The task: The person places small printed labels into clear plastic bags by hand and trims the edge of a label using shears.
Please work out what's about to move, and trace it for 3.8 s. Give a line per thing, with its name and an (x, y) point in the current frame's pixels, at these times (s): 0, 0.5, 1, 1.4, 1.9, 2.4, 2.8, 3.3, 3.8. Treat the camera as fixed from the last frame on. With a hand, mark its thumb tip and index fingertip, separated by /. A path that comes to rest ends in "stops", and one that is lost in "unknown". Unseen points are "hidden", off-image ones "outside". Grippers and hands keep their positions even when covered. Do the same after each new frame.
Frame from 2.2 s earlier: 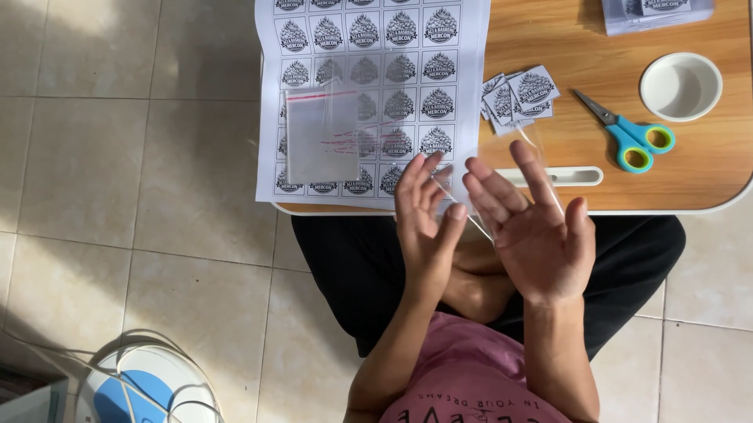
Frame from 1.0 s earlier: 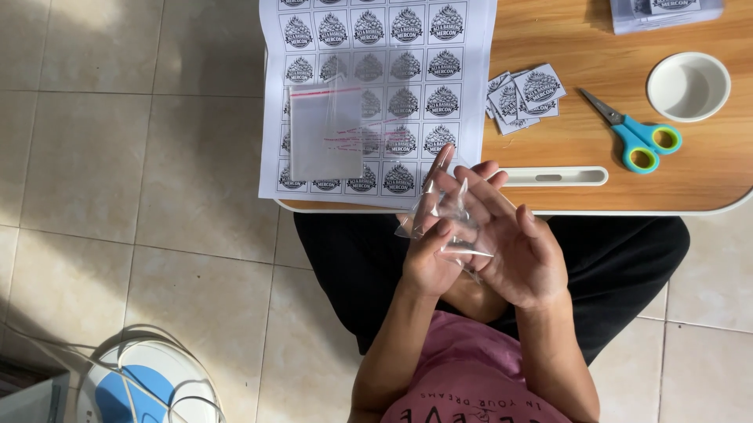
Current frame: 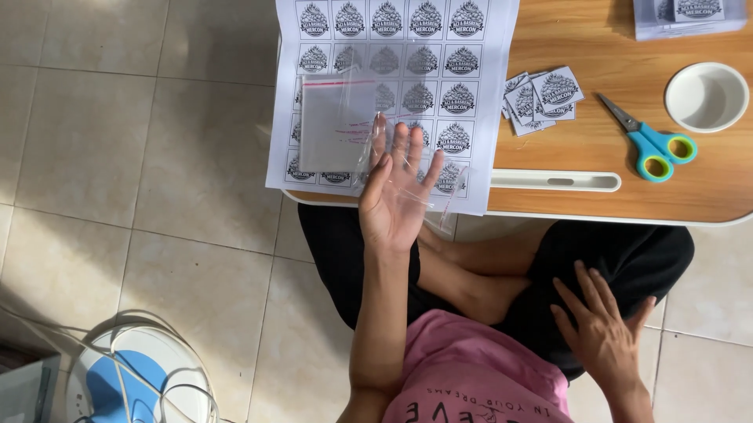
clear plastic bag: (412, 179) (417, 184) (421, 193) (428, 192) (440, 178) (456, 185) (466, 195) (479, 205) (481, 205)
small printed label: (557, 89) (557, 89) (557, 89) (561, 91) (507, 201) (491, 182) (467, 173) (460, 182) (460, 179)
left hand: (390, 161)/(379, 117) (395, 167)/(390, 132) (409, 179)/(394, 131) (410, 174)/(395, 127) (427, 158)/(393, 117) (438, 175)/(399, 130) (429, 180)/(418, 127) (443, 186)/(462, 126) (443, 180)/(461, 129)
right hand: (552, 311)/(560, 280) (651, 231)/(654, 277) (545, 100)/(536, 60) (566, 74)/(581, 72) (521, 196)/(530, 192) (505, 188)/(514, 185) (517, 203)/(487, 187) (540, 198)/(490, 187) (524, 205)/(491, 188)

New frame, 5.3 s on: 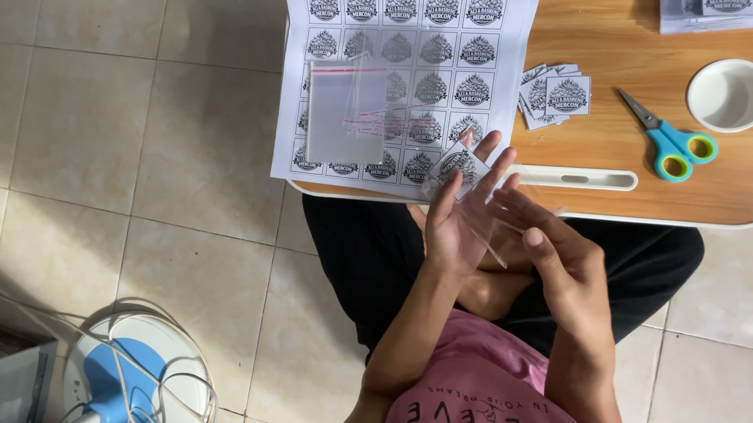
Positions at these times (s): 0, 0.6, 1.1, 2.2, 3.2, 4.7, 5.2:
clear plastic bag: (485, 200) (546, 259) (528, 226) outside outside outside outside
small printed label: (460, 172) (527, 210) (548, 189) outside outside outside outside
left hand: (451, 173)/(473, 132) (515, 206)/(556, 186) (460, 175)/(542, 208) (427, 185)/(435, 170) (430, 187)/(440, 174) (418, 186)/(430, 173) (415, 184)/(425, 173)
right hand: (526, 231)/(511, 201) (562, 178)/(558, 151) (562, 178)/(565, 174) outside outside outside outside

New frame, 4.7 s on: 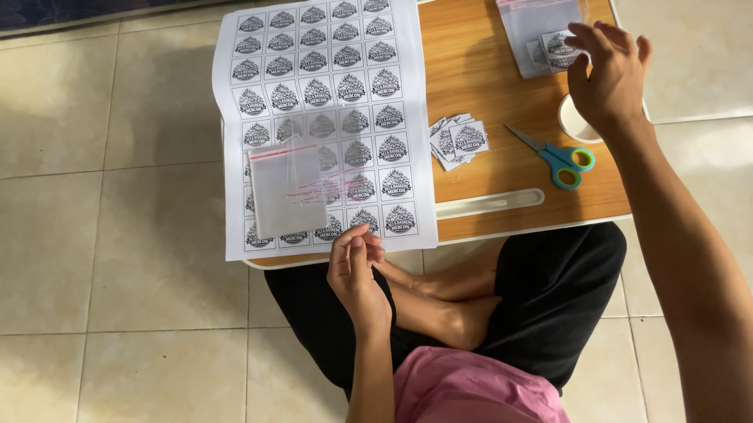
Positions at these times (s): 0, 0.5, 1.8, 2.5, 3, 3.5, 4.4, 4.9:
clear plastic bag: (545, 33) (545, 33) (539, 22) (544, 26) (542, 20) (534, 53) stops
small printed label: (562, 48) (562, 48) (550, 39) (557, 36) (552, 38) (538, 59) stops
clear plastic bag: hidden hidden hidden hidden hidden hidden (344, 192) (369, 216)
clear plastic bag: hidden hidden hidden hidden hidden hidden (343, 190) (354, 208)
stack of bagged labels: (542, 38) (542, 38) (541, 27) (545, 28) (544, 23) (536, 57) stops
left hand: (359, 241)/(367, 229) (356, 240)/(363, 229) (537, 72)/(535, 37) (535, 66)/(535, 25) (555, 59)/(528, 16) (356, 188)/(316, 155) (334, 226)/(348, 215) (378, 227)/(376, 218)
right hand: (584, 55)/(573, 27) (580, 71)/(584, 48) (580, 30)/(597, 47) (594, 34)/(600, 40) (595, 26)/(607, 35) (668, 188)/(659, 177) (459, 229)/(450, 222) (396, 226)/(390, 221)

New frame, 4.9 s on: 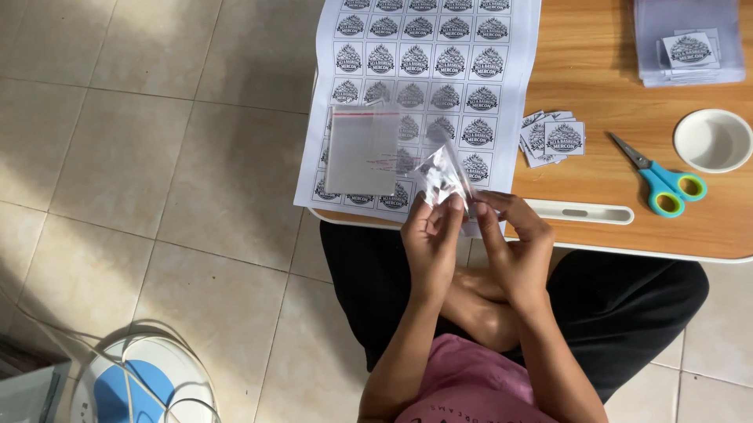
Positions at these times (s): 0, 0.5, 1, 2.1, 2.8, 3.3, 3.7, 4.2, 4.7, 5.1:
clear plastic bag: (453, 188) (540, 175) (510, 208) (537, 221) (577, 207) (535, 207) (471, 221) (445, 214) (463, 216) (467, 196)
blue-handled scissors: (659, 177) (659, 177) (659, 177) (659, 177) (659, 177) (659, 177) (659, 177) (659, 177) (659, 177) (678, 191)
clear plastic bag: (440, 176) (354, 142) (382, 143) stops
left hand: (460, 201)/(459, 192) (375, 176)/(331, 156) (499, 219)/(498, 204) (518, 201)/(514, 214) (576, 229)/(557, 237) (499, 232)/(495, 168) (469, 215)/(459, 164) (416, 190)/(415, 150) (440, 188)/(443, 150) (443, 168)/(444, 135)
right hand: (478, 203)/(473, 197) (535, 196)/(534, 198) (498, 229)/(501, 223) (528, 268)/(522, 253) (588, 245)/(571, 185) (624, 238)/(553, 178) (552, 224)/(484, 198) (572, 200)/(571, 181) (559, 150)/(569, 122) (589, 136)/(595, 140)

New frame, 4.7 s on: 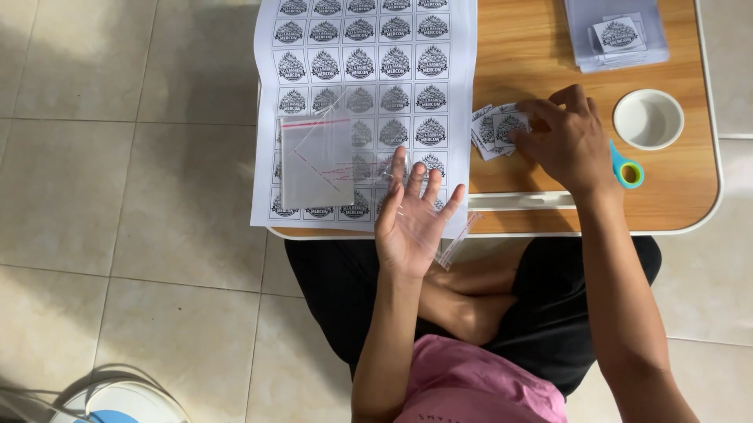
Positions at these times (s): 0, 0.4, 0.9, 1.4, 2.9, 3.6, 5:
clear plastic bag: (426, 214) (428, 193) (426, 191) (431, 197) (443, 211) (441, 211) (466, 212)
small printed label: (511, 128) (525, 116) (534, 169) (476, 217) (479, 223) (472, 229) (444, 201)
blue-handled scissors: (622, 168) (626, 168) (595, 153) (602, 148) stops
left hand: (399, 188)/(398, 147) (399, 167)/(398, 132) (402, 167)/(391, 135) (400, 176)/(389, 144) (398, 186)/(408, 145) (391, 186)/(404, 148) (425, 192)/(436, 156)
right hand: (515, 135)/(521, 106) (541, 119)/(547, 122) (555, 175)/(595, 136) (497, 228)/(493, 212) (492, 239)/(487, 231) (482, 241)/(477, 235) (474, 267)/(455, 227)

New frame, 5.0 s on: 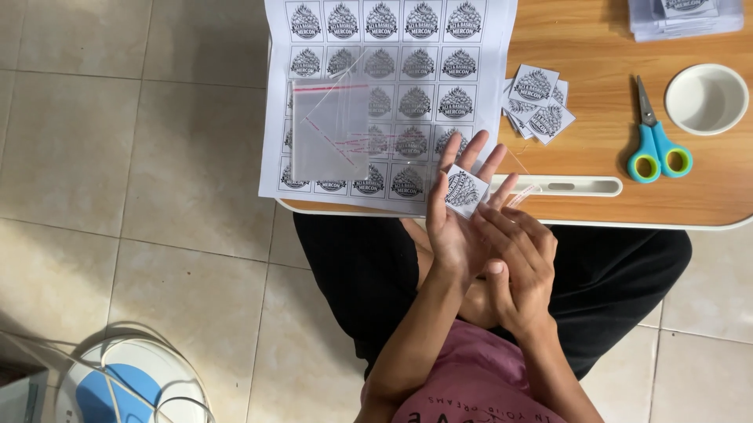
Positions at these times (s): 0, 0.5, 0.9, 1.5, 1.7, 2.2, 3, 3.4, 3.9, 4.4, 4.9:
clear plastic bag: (485, 200) (485, 192) (493, 192) (497, 188) (499, 192) (519, 203) (521, 201) (524, 204) (530, 195) (524, 197) (524, 197)
small printed label: (464, 190) (468, 182) (484, 159) (464, 159) (467, 161) (482, 180) (477, 179) (495, 182) stops
left hand: (442, 176)/(455, 135) (451, 177)/(471, 139) (463, 178)/(484, 142) (459, 182)/(503, 149) (467, 184)/(504, 156) (452, 173)/(462, 141) (457, 181)/(457, 157) (474, 181)/(477, 153) (476, 186)/(481, 161) (470, 195)/(478, 173) (470, 193)/(477, 174)
right hand: (492, 264)/(472, 217) (485, 278)/(475, 217) (493, 265)/(492, 182) (504, 260)/(513, 188) (511, 259)/(515, 184) (549, 235)/(515, 201) (575, 235)/(573, 188) (561, 217)/(546, 201) (539, 224)/(524, 201) (529, 216)/(515, 203) (541, 212)/(521, 202)

